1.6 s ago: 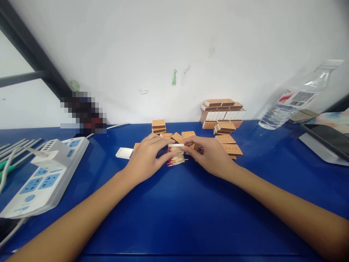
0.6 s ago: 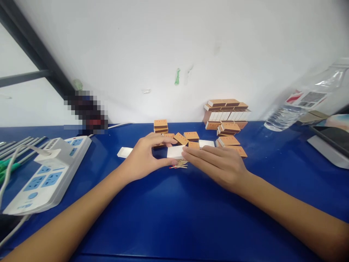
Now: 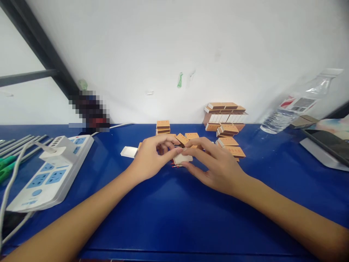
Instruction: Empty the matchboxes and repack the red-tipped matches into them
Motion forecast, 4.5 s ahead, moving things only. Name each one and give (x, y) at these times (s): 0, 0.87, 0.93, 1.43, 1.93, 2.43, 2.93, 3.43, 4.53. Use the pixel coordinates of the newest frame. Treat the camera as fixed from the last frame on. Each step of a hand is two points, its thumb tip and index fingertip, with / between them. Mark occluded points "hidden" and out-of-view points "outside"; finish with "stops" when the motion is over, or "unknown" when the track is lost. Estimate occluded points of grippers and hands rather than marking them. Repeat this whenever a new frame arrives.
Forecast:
white matchbox tray: (183, 158) (197, 123) stops
white matchbox tray: (208, 145) (208, 145) (208, 147) (185, 121) (184, 124) hidden hidden hidden (189, 122)
white matchbox tray: (129, 151) (134, 152) (133, 153) (130, 151) (137, 144) (157, 127) (173, 125) (176, 123) (176, 123)
orange matchbox sleeve: (195, 150) (195, 150) (195, 150) (195, 150) (195, 150) (195, 150) (195, 150) (195, 150) (184, 155)
left hand: (183, 150)/(180, 147) (129, 150)/(134, 143) (126, 152)/(133, 144) (124, 155)/(130, 151) (131, 148)/(132, 145) (154, 136)/(152, 122) (156, 141)/(154, 138) (156, 143)/(154, 140) (185, 151)/(182, 148)
right hand: (188, 162)/(184, 157) (203, 133)/(204, 133) (206, 140)/(207, 140) (196, 123)/(194, 125) (188, 123)/(187, 123) (166, 129)/(167, 131) (178, 124)/(178, 127) (174, 134)/(182, 133) (195, 158)/(193, 140)

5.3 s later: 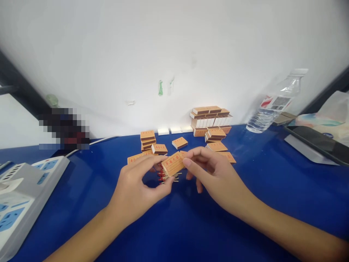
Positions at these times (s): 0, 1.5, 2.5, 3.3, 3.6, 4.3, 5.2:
white matchbox tray: hidden (162, 161) (161, 159) (156, 154) (160, 159) (166, 155) (167, 157)
orange matchbox sleeve: (174, 163) (181, 156) (176, 156) hidden hidden hidden hidden
left hand: (169, 176)/(170, 160) (163, 172)/(161, 152) (161, 164)/(160, 149) (158, 161)/(154, 147) (161, 166)/(159, 151) (159, 159)/(162, 150) (158, 161)/(164, 152)
right hand: (182, 162)/(184, 164) (174, 165)/(171, 167) (176, 160)/(172, 161) (176, 156)/(174, 156) (172, 154)/(168, 158) (172, 156)/(172, 157) (178, 161)/(175, 157)

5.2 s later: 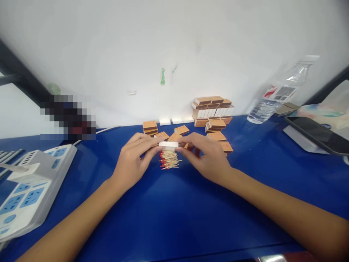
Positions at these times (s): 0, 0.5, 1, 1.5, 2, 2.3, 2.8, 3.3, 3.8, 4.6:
white matchbox tray: (168, 145) (132, 114) (141, 121) (154, 119) stops
white matchbox tray: hidden hidden hidden hidden hidden (157, 141) (157, 133) (154, 135) (159, 136) (167, 140)
orange matchbox sleeve: (149, 124) (149, 124) (149, 124) (149, 124) (147, 121) (167, 141) (182, 134) (184, 135) (182, 139) hidden
left hand: (160, 148)/(166, 139) (130, 113)/(130, 112) (144, 122)/(140, 123) (150, 120)/(149, 119) (152, 127)/(148, 122) (171, 149)/(169, 137) (157, 141)/(155, 129) (154, 142)/(152, 131) (158, 144)/(158, 131) (163, 149)/(167, 134)
right hand: (179, 148)/(176, 145) (179, 148)/(175, 140) (180, 146)/(178, 150) (180, 145)/(180, 150) (181, 142)/(180, 148) (181, 137)/(176, 140) (189, 126)/(193, 142) (190, 129)/(195, 142) (187, 134)/(188, 135) (173, 137)/(171, 142)

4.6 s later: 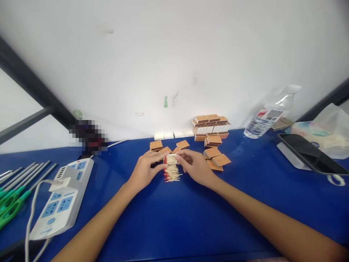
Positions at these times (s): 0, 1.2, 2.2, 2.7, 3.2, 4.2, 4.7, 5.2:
white matchbox tray: (171, 159) (170, 160) (150, 136) (148, 139) stops
left hand: (168, 165)/(171, 152) (164, 163)/(168, 157) (149, 136)/(146, 136) (148, 136)/(146, 137) (155, 149)/(155, 146) (158, 158)/(166, 151) (160, 161)/(165, 150) (160, 161)/(165, 152)
right hand: (176, 156)/(174, 159) (180, 163)/(174, 159) (187, 156)/(185, 158) (185, 158)/(183, 153) (187, 157)/(176, 149) (184, 156)/(176, 150) (185, 158)/(176, 151) (182, 160)/(175, 149)

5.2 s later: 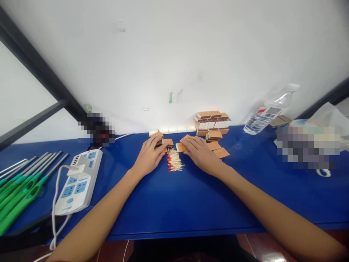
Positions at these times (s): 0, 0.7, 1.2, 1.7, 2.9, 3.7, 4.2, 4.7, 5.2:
orange matchbox sleeve: hidden (239, 131) (233, 128) (232, 127) hidden hidden hidden hidden hidden
orange matchbox: (181, 147) (194, 150) stops
stack of orange matchbox sleeves: (214, 135) (214, 135) (214, 135) (214, 135) (200, 138) (214, 137) (214, 137) (211, 136) (220, 137)
left hand: (164, 153)/(169, 145) (165, 152)/(168, 142) (165, 152)/(167, 142) (165, 151)/(166, 137) (165, 152)/(166, 139) (166, 154)/(166, 142) stops
right hand: (185, 152)/(179, 142) (244, 133)/(240, 127) (237, 129)/(233, 124) (235, 127)/(238, 128) (191, 146)/(198, 138) (182, 142)/(192, 138) (213, 126)/(231, 125) (203, 136)/(217, 133) (214, 138)/(221, 135)

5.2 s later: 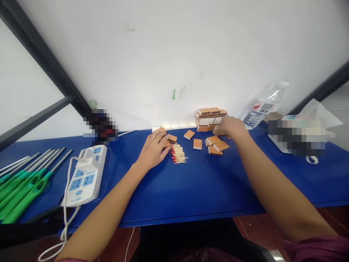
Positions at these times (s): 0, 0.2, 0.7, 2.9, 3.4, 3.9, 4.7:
orange matchbox: (197, 144) (197, 144) (197, 144) (197, 144) (197, 144) (197, 144) (185, 137)
stack of orange matchbox sleeves: (220, 131) (236, 119) (235, 117) hidden (233, 118) (231, 117) (229, 116)
left hand: (170, 147)/(172, 136) (169, 147)/(171, 136) (169, 145)/(170, 136) (170, 145)/(170, 146) (168, 144)/(171, 140) (168, 144)/(170, 139) (176, 149)/(175, 139)
right hand: (214, 133)/(220, 129) (231, 119)/(240, 122) (222, 114)/(231, 118) unknown

